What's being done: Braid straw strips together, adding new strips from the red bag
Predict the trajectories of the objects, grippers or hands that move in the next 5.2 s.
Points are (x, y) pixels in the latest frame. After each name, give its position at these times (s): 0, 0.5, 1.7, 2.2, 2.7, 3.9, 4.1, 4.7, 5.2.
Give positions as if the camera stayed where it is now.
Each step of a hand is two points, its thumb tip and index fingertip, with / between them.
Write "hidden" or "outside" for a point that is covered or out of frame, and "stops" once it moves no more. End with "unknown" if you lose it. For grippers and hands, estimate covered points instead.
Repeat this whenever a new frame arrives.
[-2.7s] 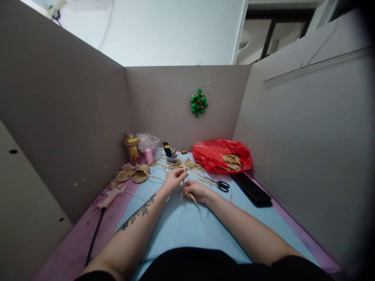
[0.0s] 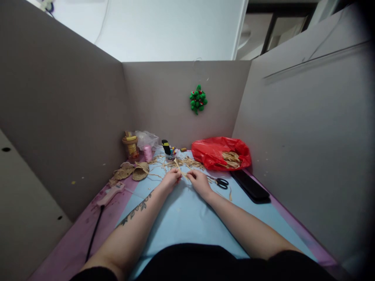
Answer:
straw braid: (179, 169) (182, 175) (187, 174) (188, 171) (190, 172) (186, 173) (185, 172) (181, 171) (180, 170)
left hand: (183, 174)/(180, 176) (184, 178)/(181, 177) (185, 176)/(184, 179) (184, 177)/(185, 178) (188, 180)/(190, 182) (187, 177)/(185, 180) (186, 176)/(184, 179) (182, 172)/(182, 176) (183, 173)/(181, 176)
right hand: (188, 175)/(187, 177) (184, 180)/(182, 183) (187, 176)/(188, 179) (190, 174)/(192, 176) (190, 177)/(192, 177) (187, 176)/(188, 178) (186, 176)/(188, 177) (188, 177)/(186, 174) (189, 175)/(186, 175)

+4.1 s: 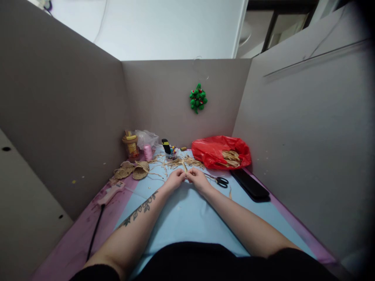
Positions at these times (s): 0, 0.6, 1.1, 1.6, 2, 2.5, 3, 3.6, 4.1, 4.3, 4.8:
right hand: (186, 175)/(188, 176) (188, 176)/(186, 173) (189, 174)/(186, 174) (184, 180)/(184, 183) (184, 177)/(184, 175) (187, 175)/(189, 177) stops

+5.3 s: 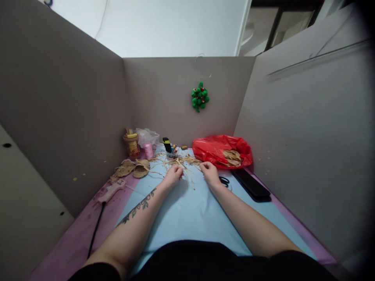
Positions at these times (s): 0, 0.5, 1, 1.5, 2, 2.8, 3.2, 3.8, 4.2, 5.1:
straw braid: (182, 168) (179, 165) (175, 154) (178, 157) (185, 163) (184, 164) (185, 164) (185, 168) stops
short straw strip: hidden (187, 181) (186, 175) (189, 164) (190, 174) hidden hidden hidden hidden hidden
left hand: (184, 169)/(183, 174) (182, 166)/(181, 171) (178, 159)/(178, 163) (180, 164)/(180, 167) (186, 168)/(187, 172) (186, 169)/(186, 172) (187, 168)/(186, 171) (187, 171)/(184, 174) (186, 173)/(183, 175) (184, 172)/(184, 176)
right hand: (199, 164)/(199, 167) (190, 185)/(186, 185) (188, 185)/(186, 186) (195, 166)/(194, 164) (189, 169)/(189, 169) (190, 171)/(186, 171) (194, 166)/(193, 167) (187, 178)/(184, 177) (185, 178)/(182, 178) (186, 173)/(188, 175)

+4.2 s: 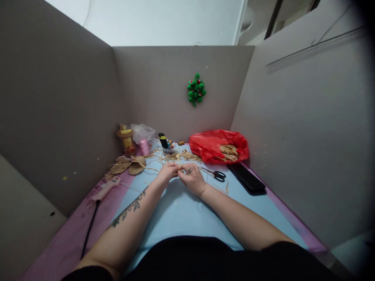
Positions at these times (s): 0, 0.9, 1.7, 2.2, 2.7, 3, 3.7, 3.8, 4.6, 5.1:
straw braid: (180, 168) (182, 166) (184, 163) (189, 163) (182, 165) (181, 165) (181, 162) (181, 162) (177, 165) (180, 165)
left hand: (182, 169)/(179, 171) (180, 168)/(180, 172) (181, 169)/(182, 172) (187, 171)/(188, 176) (184, 170)/(183, 174) (185, 170)/(183, 174) (180, 166)/(180, 169) (180, 167)/(179, 169) (181, 167)/(178, 169) (182, 167)/(181, 170)
right hand: (180, 174)/(178, 174) (182, 169)/(184, 171) (185, 167)/(187, 170) (188, 166)/(191, 168) (183, 170)/(185, 171) (182, 169)/(186, 170) (184, 169)/(184, 170) (184, 169)/(186, 170) (180, 174)/(178, 177) (181, 169)/(182, 170)

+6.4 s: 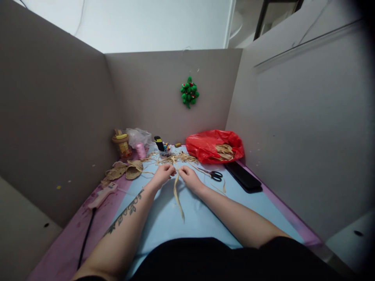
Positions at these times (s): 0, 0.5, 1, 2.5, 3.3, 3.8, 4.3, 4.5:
straw braid: (176, 169) (182, 165) (187, 161) (186, 163) (187, 163) (181, 167) stops
long straw strip: hidden hidden hidden (174, 169) (156, 150) (185, 175) (192, 188) (192, 191)
left hand: (175, 168)/(175, 173) (175, 168)/(176, 173) (170, 165)/(172, 166) (176, 171)/(177, 174) (150, 150)/(151, 149) (180, 169)/(180, 169) stops

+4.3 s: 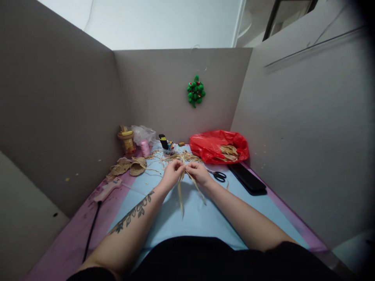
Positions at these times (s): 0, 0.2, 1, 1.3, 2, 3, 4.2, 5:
left hand: (185, 168)/(183, 168) (186, 167)/(183, 168) (184, 171)/(182, 174) (187, 174)/(188, 176) (186, 173)/(186, 176) (183, 168)/(182, 173) (184, 169)/(183, 174) (190, 174)/(190, 178)

